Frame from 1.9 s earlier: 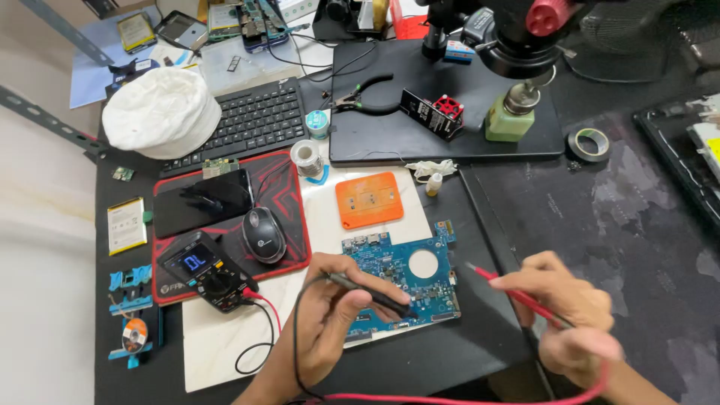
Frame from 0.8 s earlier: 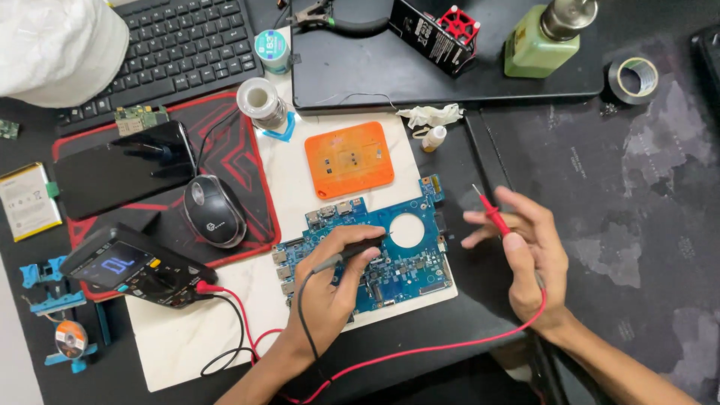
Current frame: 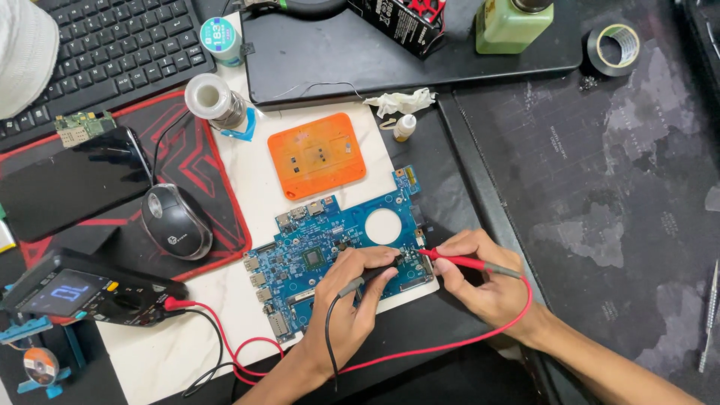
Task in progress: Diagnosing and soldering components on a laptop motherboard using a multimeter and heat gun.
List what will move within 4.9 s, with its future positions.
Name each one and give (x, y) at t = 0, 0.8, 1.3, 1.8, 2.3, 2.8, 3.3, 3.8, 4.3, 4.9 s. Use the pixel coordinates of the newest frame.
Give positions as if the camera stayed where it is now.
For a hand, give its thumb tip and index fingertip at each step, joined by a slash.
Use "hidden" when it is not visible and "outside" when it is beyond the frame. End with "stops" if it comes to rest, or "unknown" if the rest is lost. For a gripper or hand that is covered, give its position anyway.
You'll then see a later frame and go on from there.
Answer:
red multimeter probe: (467, 262) (464, 271) (467, 271) (465, 270) (466, 270) (465, 269) (484, 296) (313, 250) (193, 239) (224, 308)
black multimeter probe: (371, 275) (372, 279) (370, 277) (373, 278) (371, 274) (370, 274) (376, 280) (302, 254) (162, 259) (175, 298)
left hand: (390, 273)/(388, 260) (391, 278)/(388, 264) (389, 278)/(386, 268) (393, 280)/(389, 269) (394, 278)/(390, 266) (394, 277)/(389, 268) (395, 289)/(394, 274) outside outside (47, 366)/outside
right hand: (441, 265)/(444, 253) (437, 275)/(440, 261) (437, 276)/(442, 264) (438, 275)/(441, 263) (437, 275)/(443, 262) (437, 276)/(444, 264) (461, 293)/(456, 295) (278, 328)/(270, 305) (127, 341)/(78, 258) outside/(281, 383)

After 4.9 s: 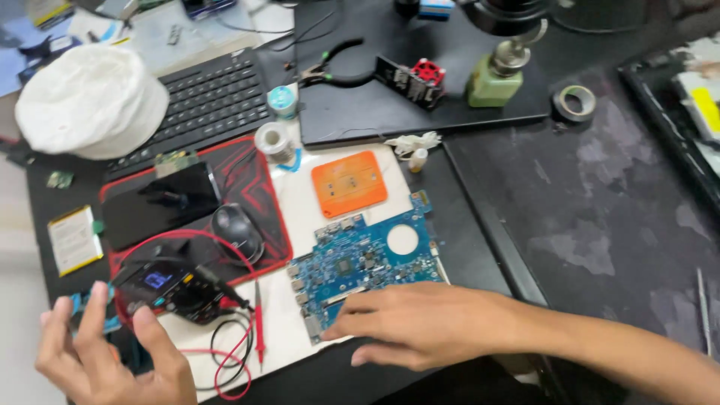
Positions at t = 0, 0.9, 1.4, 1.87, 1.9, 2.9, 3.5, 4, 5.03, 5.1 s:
metal tweezers: (704, 309) (704, 309) (704, 309) (704, 309) (704, 309) (704, 309) (645, 320) (529, 189) (455, 170) (462, 172)
small flux bottle with white cap: (417, 160) (417, 160) (417, 160) (417, 160) (417, 160) (417, 160) (417, 160) (417, 160) (433, 180) (439, 183)
black mesh desk fan: (585, 13) (585, 13) outside outside outside hidden hidden hidden hidden hidden
left hand: (139, 315)/(100, 297) (424, 257)/(438, 229) (427, 261)/(441, 239) (434, 266)/(444, 239) (434, 267)/(444, 238) (516, 322)/(528, 269) (485, 328)/(477, 254) (402, 318)/(379, 228) (384, 303)/(374, 227) (385, 300)/(378, 227)
right hand: (359, 364)/(321, 334) outside (543, 2)/outside (559, 36)/outside (562, 37)/outside (650, 297)/(658, 273) (646, 312)/(623, 302) (509, 181)/(500, 183) (427, 188)/(432, 165) (435, 192)/(439, 170)

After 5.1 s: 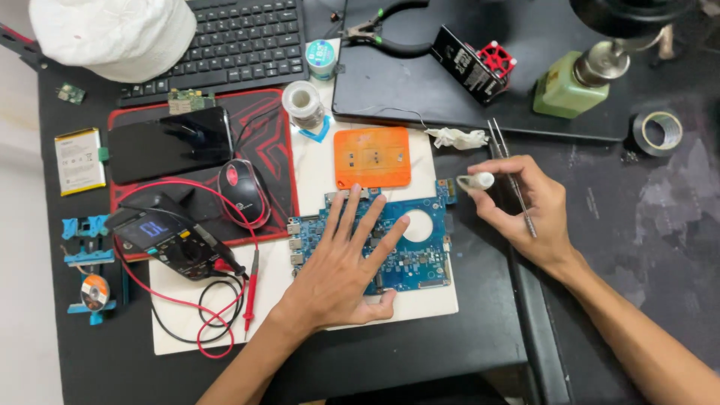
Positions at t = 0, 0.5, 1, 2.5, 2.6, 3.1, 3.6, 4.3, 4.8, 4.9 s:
metal tweezers: (512, 178) (529, 248) (516, 256) (511, 263) (511, 264) (509, 265) (512, 265) (548, 235) (522, 299) (535, 280)
small flux bottle with white cap: (479, 181) (487, 248) (480, 257) (473, 262) (473, 263) (473, 264) (475, 266) (499, 218) (450, 257) (454, 261)
left hand: (395, 296)/(406, 220) (406, 246)/(428, 215) (402, 268)/(417, 234) (411, 269)/(411, 241) (412, 270)/(412, 241) (411, 269)/(411, 240) (410, 269)/(411, 241) (412, 268)/(412, 241) (461, 289)/(462, 261) (462, 287)/(457, 256)
right hand: (475, 193)/(487, 170) (492, 260)/(492, 235) (490, 266)/(489, 242) (476, 275)/(477, 252) (476, 275)/(477, 252) (475, 275)/(478, 254) (477, 278)/(477, 257) (501, 235)/(513, 214) (478, 294)/(482, 284) (481, 292)/(503, 278)

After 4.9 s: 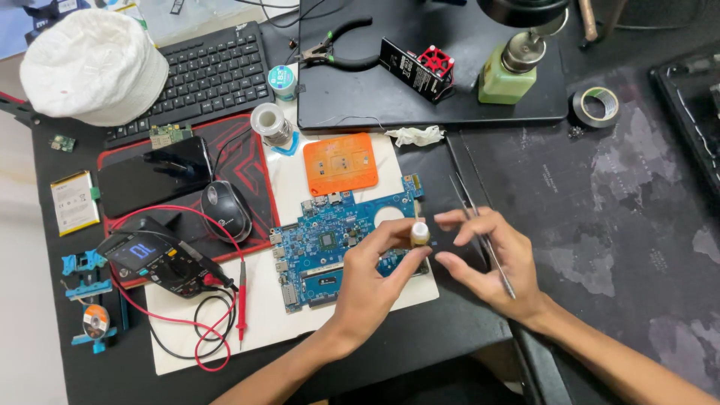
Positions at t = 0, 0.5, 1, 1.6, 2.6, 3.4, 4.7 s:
metal tweezers: (483, 235) (481, 176) (487, 149) (493, 152) (490, 151) (504, 148) (381, 118)
small flux bottle with white cap: (420, 234) (430, 176) (439, 151) (438, 143) stops
black and orange heat gun: hidden hidden hidden outside outside (173, 120) (186, 102)
left hand: (426, 254)/(420, 228) (424, 229)/(407, 186) (368, 53)/(363, 32) outside outside (215, 92)/(205, 94) (219, 94)/(206, 83)
right hand: (446, 260)/(462, 242) (436, 192)/(467, 184) (444, 165)/(472, 151) (462, 159)/(478, 152) (461, 155)/(476, 150) (489, 137)/(495, 125) (370, 132)/(372, 117)

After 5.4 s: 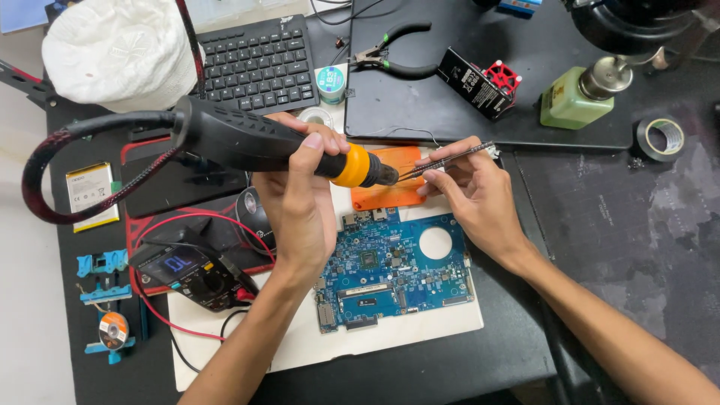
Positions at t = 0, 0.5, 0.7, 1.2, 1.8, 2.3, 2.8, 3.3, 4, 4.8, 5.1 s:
metal tweezers: (447, 160) (446, 164) (445, 164) (446, 166) (470, 156) (473, 170) (548, 227) (531, 260) stops
black and orange heat gun: (281, 146) (278, 146) (275, 145) (277, 146) (257, 144) (266, 140) (368, 180) (395, 205) (402, 209) (411, 215) (409, 211)
left hand: (319, 141)/(302, 126) (315, 144)/(299, 128) (314, 141)/(297, 126) (316, 142)/(299, 126) (293, 134)/(278, 122) (300, 129)/(289, 122) (410, 187)/(403, 176) (431, 220)/(424, 193) (437, 224)/(431, 197) (452, 235)/(446, 207) (450, 235)/(442, 208)
right hand: (430, 174)/(432, 160) (429, 177)/(432, 163) (430, 177)/(432, 162) (430, 179)/(433, 165) (466, 166)/(464, 153) (487, 164)/(471, 161) (536, 236)/(549, 221) (515, 267)/(521, 253) (518, 261)/(529, 250) stops

